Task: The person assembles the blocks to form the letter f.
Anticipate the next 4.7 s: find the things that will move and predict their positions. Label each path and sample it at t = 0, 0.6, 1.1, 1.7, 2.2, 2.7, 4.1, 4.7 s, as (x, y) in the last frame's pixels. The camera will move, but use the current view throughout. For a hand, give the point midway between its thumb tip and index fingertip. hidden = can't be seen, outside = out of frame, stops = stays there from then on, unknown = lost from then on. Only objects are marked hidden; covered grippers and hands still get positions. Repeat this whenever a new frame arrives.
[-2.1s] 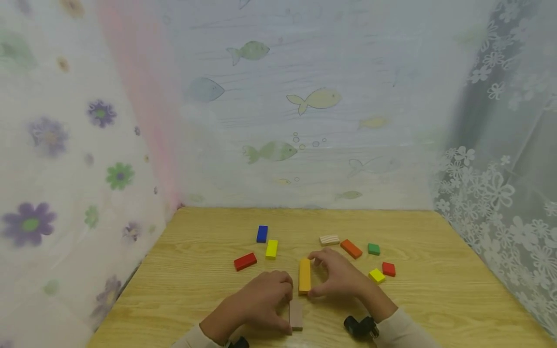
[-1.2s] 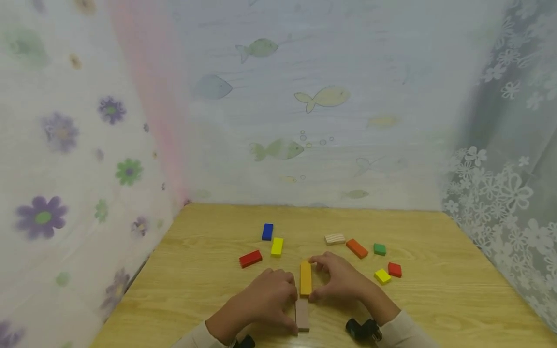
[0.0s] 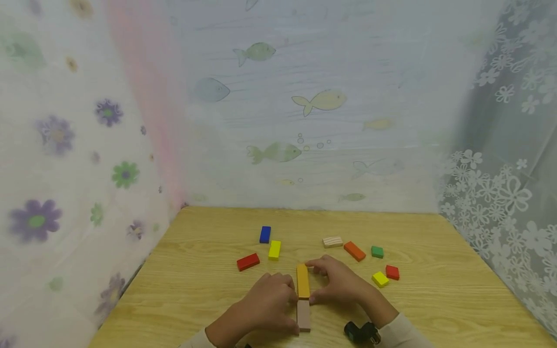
left hand: (297, 321) (297, 322) (296, 322) (296, 321) (296, 320) (295, 320) (291, 303) (280, 273)

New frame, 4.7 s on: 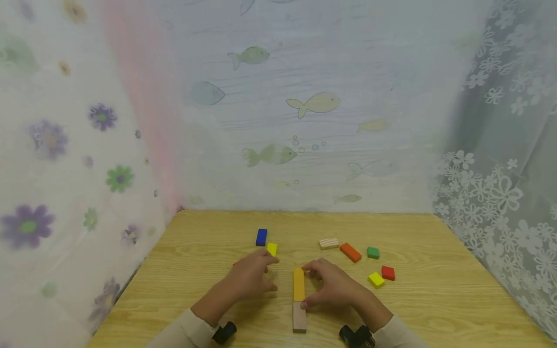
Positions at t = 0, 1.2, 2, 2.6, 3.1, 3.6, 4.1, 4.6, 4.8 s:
yellow rectangular block: (272, 250) (272, 250) (273, 252) (274, 251) (274, 252) (279, 251) (287, 253) (293, 254) (295, 254)
left hand: (277, 275) (268, 249) (269, 250) (269, 250) (269, 254) (273, 253) (282, 255) (288, 256) (290, 256)

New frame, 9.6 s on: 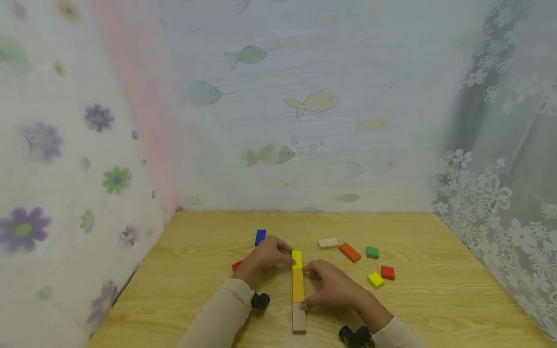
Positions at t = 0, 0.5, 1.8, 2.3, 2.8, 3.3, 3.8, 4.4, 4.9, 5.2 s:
right hand: (299, 286) (299, 286) (298, 287) (296, 288) (296, 285) (309, 264) (319, 243) (326, 241) stops

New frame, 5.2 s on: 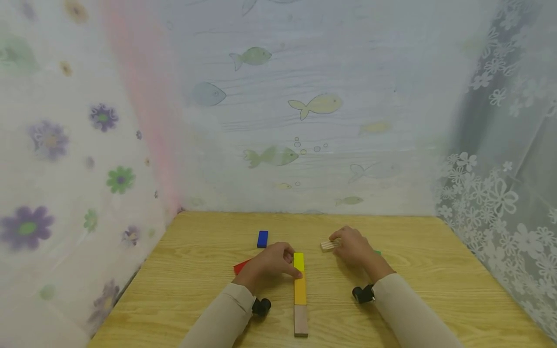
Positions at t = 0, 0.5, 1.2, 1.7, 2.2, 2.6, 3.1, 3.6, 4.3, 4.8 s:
pale striped wooden block: (330, 245) (329, 245) (328, 243) (326, 244) (321, 248) (318, 252) (314, 256) stops
right hand: (329, 246) (328, 246) (327, 242) (324, 244) (320, 248) (317, 251) (313, 255) stops

